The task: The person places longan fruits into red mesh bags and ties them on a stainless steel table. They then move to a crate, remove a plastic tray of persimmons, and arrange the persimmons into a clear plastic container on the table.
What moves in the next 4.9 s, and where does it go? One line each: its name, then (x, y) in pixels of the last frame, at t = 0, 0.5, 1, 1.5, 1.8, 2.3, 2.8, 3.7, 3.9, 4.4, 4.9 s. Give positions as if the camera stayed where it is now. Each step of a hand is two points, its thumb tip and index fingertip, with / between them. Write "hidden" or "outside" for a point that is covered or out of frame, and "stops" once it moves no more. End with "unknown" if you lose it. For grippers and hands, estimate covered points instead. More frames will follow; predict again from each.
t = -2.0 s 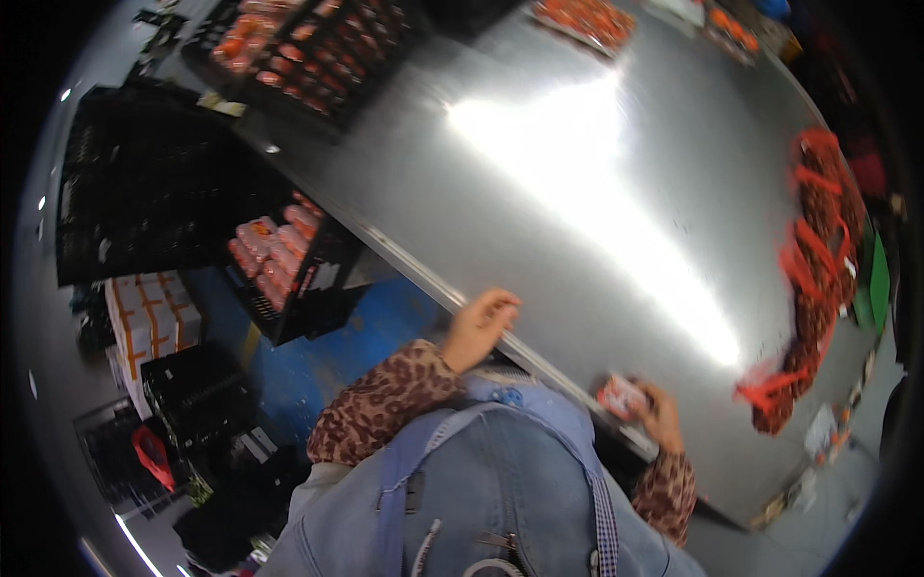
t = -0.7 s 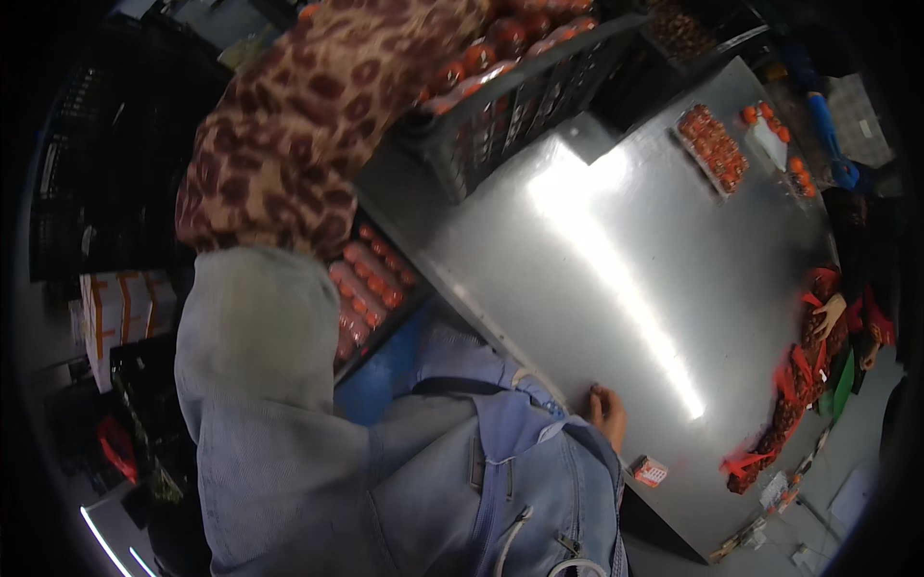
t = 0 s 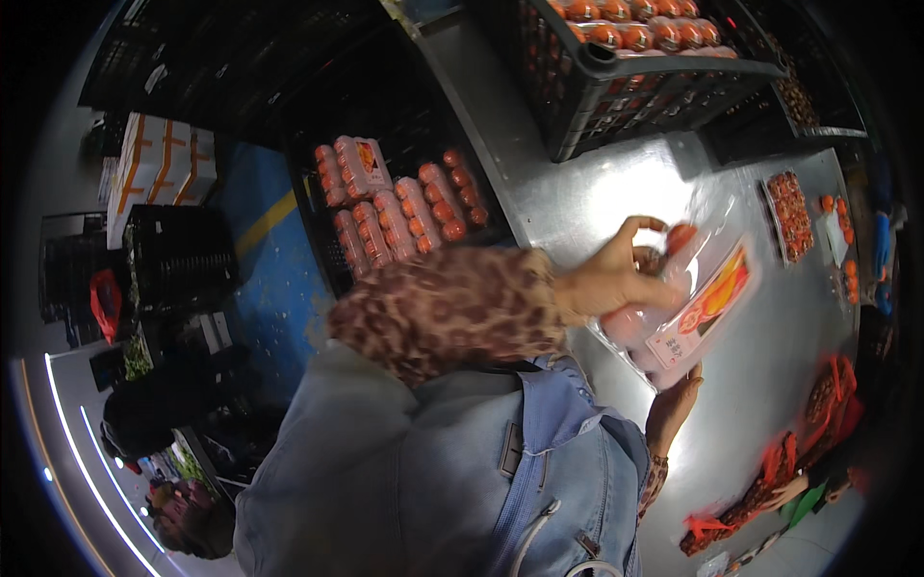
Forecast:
clear plastic tray of persimmons: (667, 306) (631, 340) (640, 338) (649, 344) (652, 345) (652, 345) (635, 342) (627, 303) (637, 310) stops
clear plastic lid with label: (693, 303) (643, 334) (651, 334) (724, 355) (720, 257) stops
orange persimmon: hidden hidden hidden (679, 307) (648, 260) stops
orange persimmon: hidden hidden hidden (670, 330) (661, 324) (661, 324) (661, 324) (661, 324) (661, 324) (643, 273) (648, 294)
orange persimmon: hidden hidden hidden (667, 382) (671, 333) stops
large orange persimmon: hidden hidden hidden (660, 361) (652, 318) stops
orange persimmon: hidden hidden hidden (653, 333) (635, 298) stops
orange persimmon: hidden hidden hidden (658, 307) (626, 272) stops
orange persimmon: hidden hidden hidden (634, 333) (617, 309) stops
left hand: (673, 300)/(667, 231) (605, 345)/(614, 317) (609, 307)/(604, 303) (607, 312)/(597, 305) (586, 319)/(577, 310) (636, 560)/outside (566, 527)/outside (601, 291)/(608, 274) (588, 260)/(598, 241) (603, 256)/(614, 248) (609, 275)/(618, 269)
right hand: (694, 371)/(685, 346) (645, 362)/(681, 342) (604, 364)/(652, 337) (727, 385)/(742, 380) (728, 369)/(747, 364) (684, 389)/(700, 383) (671, 393)/(668, 387) (675, 334)/(668, 330) (674, 322)/(691, 317) (636, 278)/(654, 268) (642, 293)/(658, 294)

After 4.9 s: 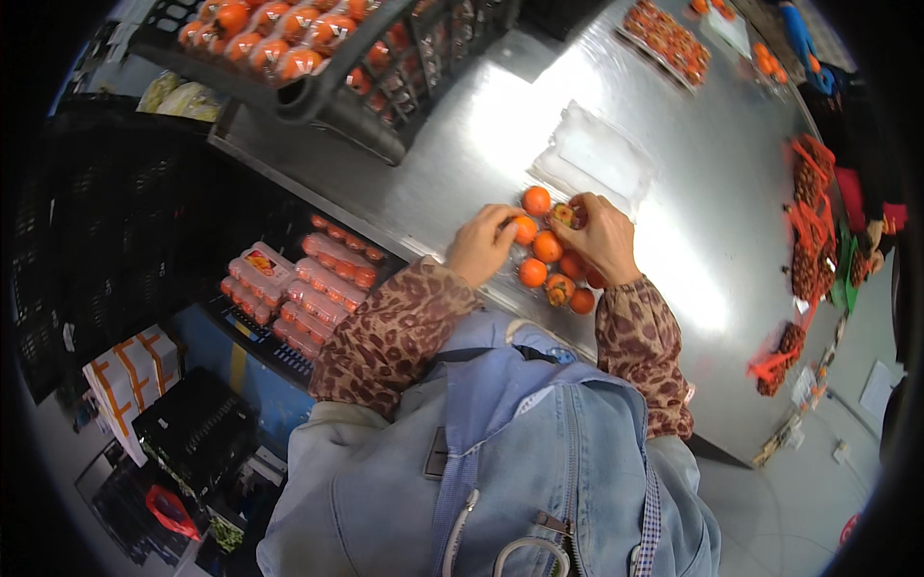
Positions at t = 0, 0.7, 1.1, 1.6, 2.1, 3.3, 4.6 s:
red-orange persimmon: hidden outside outside (173, 9) (507, 291) (538, 286) (539, 261)
orange persimmon: hidden hidden hidden hidden (522, 250) (565, 267) (599, 262)
left hand: (514, 225)/(519, 211) outside (278, 0)/outside unknown
right hand: (558, 218)/(575, 207) (560, 222)/(578, 208) (558, 222)/(579, 205) (558, 222)/(578, 205) (567, 242)/(564, 233) (577, 291)/(581, 245) (626, 260)/(594, 246)

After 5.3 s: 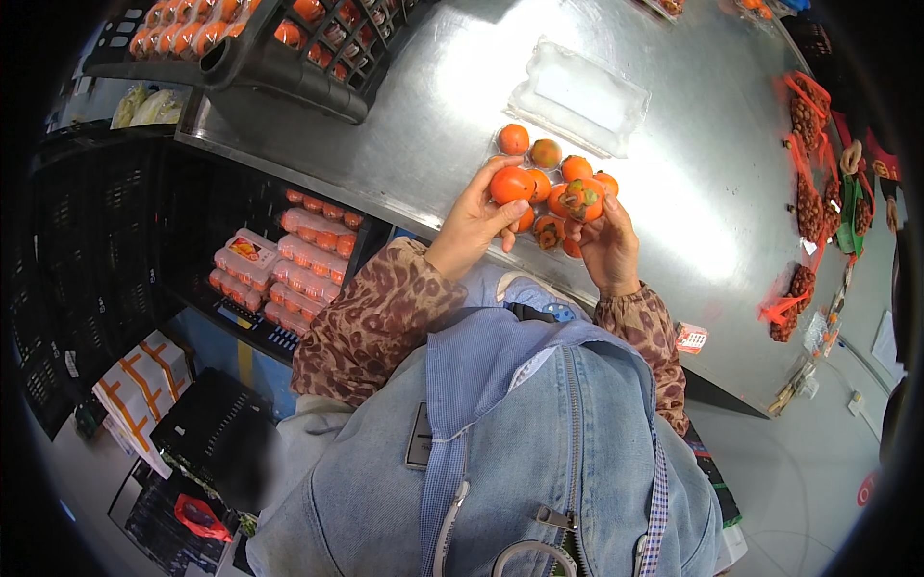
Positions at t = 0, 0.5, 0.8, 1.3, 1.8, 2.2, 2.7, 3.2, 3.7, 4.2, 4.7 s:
clear plastic tray of persimmons: (549, 192) (549, 192) (549, 192) (549, 192) (549, 192) (547, 195) (570, 222) stops
red-orange persimmon: (511, 186) (320, 158) (291, 134) (255, 116) stops
orange persimmon: (582, 201) (587, 200) (578, 202) (534, 217) (499, 195) (475, 163) (488, 173) (472, 201) (508, 212) (509, 214) (499, 214)
orange persimmon: (514, 140) (514, 140) (514, 140) (514, 140) (514, 140) (514, 140) (514, 140) (544, 168) (558, 201) (560, 202) (552, 202)
left hand: (526, 207)/(520, 161) (352, 156)/(317, 140) (311, 138)/(280, 126) (507, 200)/(526, 204) (490, 196)/(501, 170) (478, 169)/(470, 146) (486, 170)/(490, 158) (484, 161)/(500, 170) (551, 210)/(553, 190) (544, 229)/(551, 181) (544, 215)/(543, 192)
right hand: (610, 194)/(577, 183) (613, 196)/(579, 185) (603, 196)/(573, 183) (532, 238)/(553, 188) (562, 209)/(565, 186) (618, 197)/(611, 192) (608, 213)/(627, 194) (533, 179)/(554, 158) (554, 228)/(580, 176) (555, 223)/(561, 185) (548, 230)/(562, 188)

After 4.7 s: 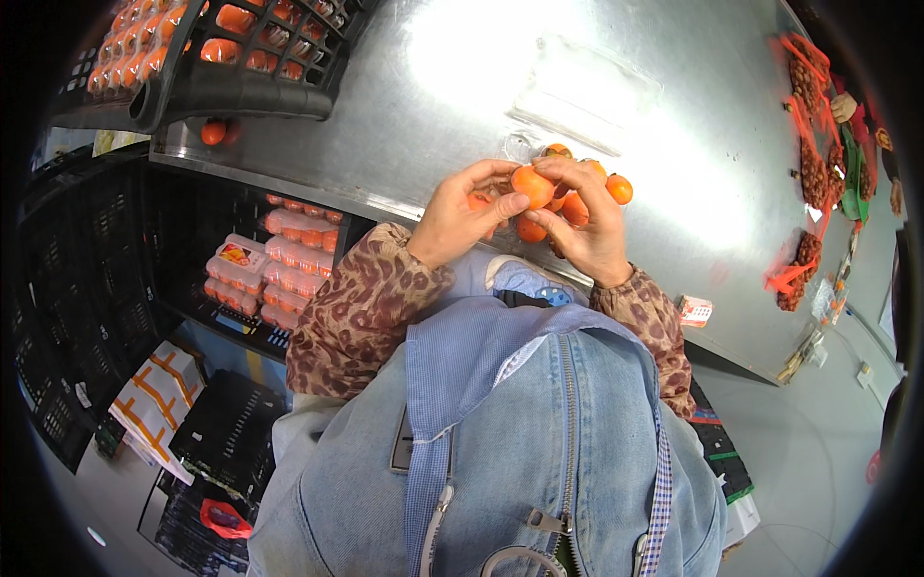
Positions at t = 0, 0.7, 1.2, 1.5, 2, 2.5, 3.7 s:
orange persimmon: (478, 201) (489, 216) (462, 200) (465, 201) (476, 191) (496, 198) (471, 181)
orange persimmon: (533, 186) (537, 181) (524, 144) stops
orange persimmon: (557, 151) (557, 151) (555, 155) (554, 157) (565, 160) (542, 179) (561, 160)
left hand: (526, 200)/(525, 172) (504, 166)/(510, 196) (471, 152)/(487, 171) (476, 156)/(489, 174) (513, 182)/(512, 155) (543, 205)/(539, 152) (507, 186)/(500, 148)
right hand: (533, 214)/(544, 168) (540, 184)/(541, 163) (525, 157)/(534, 131) (555, 171)/(569, 160) (587, 163)/(578, 165) (555, 182)/(539, 187) (568, 166)/(581, 144)

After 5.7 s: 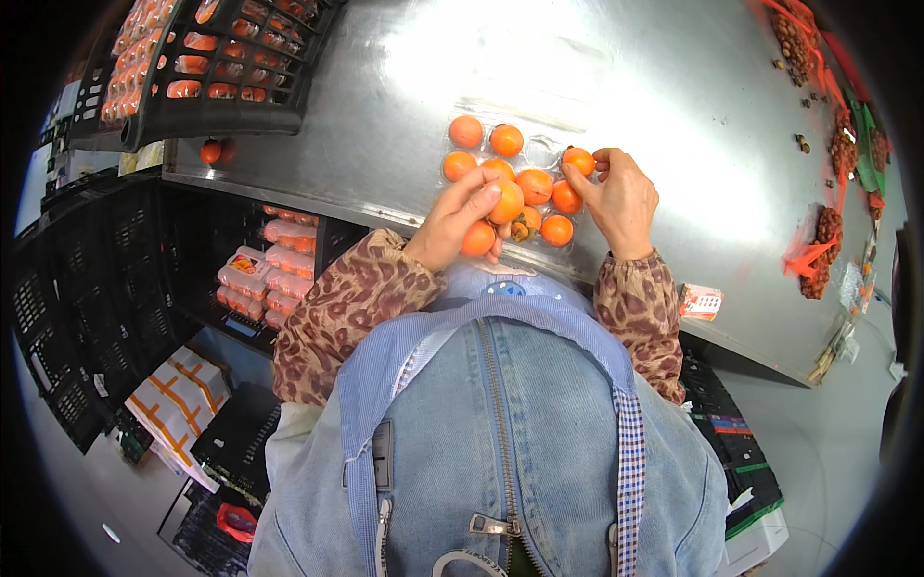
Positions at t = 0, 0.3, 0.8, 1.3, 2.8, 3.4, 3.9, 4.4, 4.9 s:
orange persimmon: (476, 238) (473, 242) (475, 242) (487, 248) (477, 235) (429, 221) (431, 220) (466, 240) (464, 241)
orange persimmon: (502, 201) (504, 203) (499, 203) (517, 221) (503, 200) (557, 85) (545, 69) stops
orange persimmon: (577, 162) (578, 163) (579, 168) (542, 201) (578, 161) stops
large orange persimmon: (533, 186) (533, 186) (533, 186) (533, 186) (533, 186) (533, 186) (534, 188) (497, 197) (489, 194)
left hand: (494, 188)/(513, 185) (489, 175)/(521, 212) (511, 193)/(526, 196) (528, 177)/(556, 205) (496, 167)/(529, 174) (438, 164)/(466, 168) (442, 165)/(466, 169) (477, 163)/(520, 199) (460, 157)/(519, 199)
right hand: (569, 167)/(599, 164) (582, 179)/(591, 152) (581, 179)/(590, 155) (549, 222)/(551, 178) (510, 228)/(507, 176) (553, 90)/(574, 70) (535, 204)/(539, 168) (497, 208)/(506, 169) (512, 182)/(506, 175)

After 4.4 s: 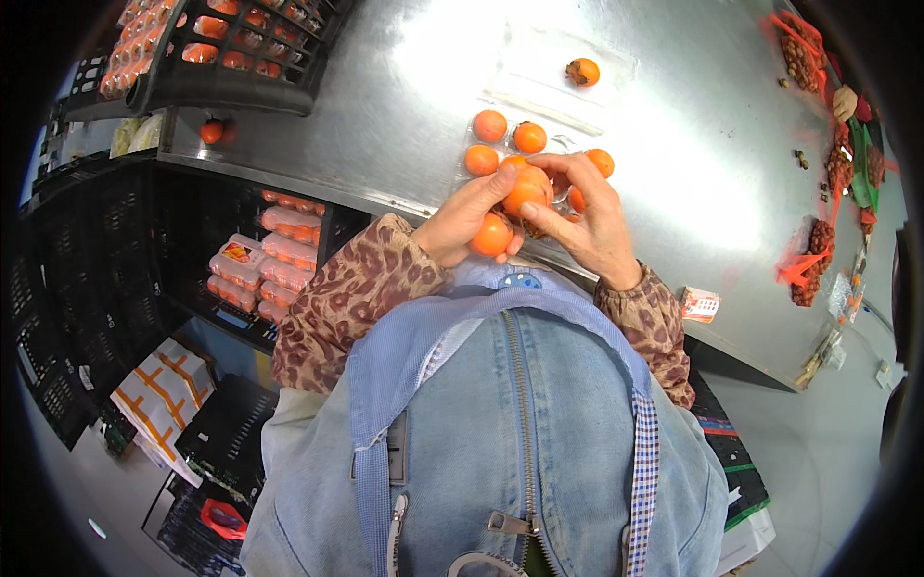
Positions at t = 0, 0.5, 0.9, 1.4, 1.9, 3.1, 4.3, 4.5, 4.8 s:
orange persimmon: (489, 235) (485, 235) (466, 228) (452, 216) hidden (295, 166) (467, 242) (434, 218) (306, 167)
large orange persimmon: (525, 193) (513, 189) (568, 172) (552, 185) hidden hidden hidden hidden hidden
orange persimmon: (514, 166) (514, 166) (514, 166) (514, 166) (518, 174) (259, 137) (212, 128) stops
orange persimmon: (481, 160) (481, 160) (481, 160) (481, 160) (481, 160) (475, 159) (491, 196) (446, 165) (291, 142)
left hand: (508, 157)/(543, 197) (487, 150)/(541, 196) (486, 160)/(514, 175) (467, 160)/(489, 169) (492, 183)/(485, 169) (257, 143)/(288, 130) (491, 171)/(513, 211) (433, 152)/(467, 176) (276, 137)/(305, 136)
right hand: (526, 204)/(535, 166) (541, 179)/(531, 172) (568, 186)/(584, 155) (549, 199)/(557, 160) (529, 195)/(529, 152) (486, 177)/(489, 148) (520, 183)/(496, 168) (523, 179)/(514, 162) (512, 220)/(512, 190)

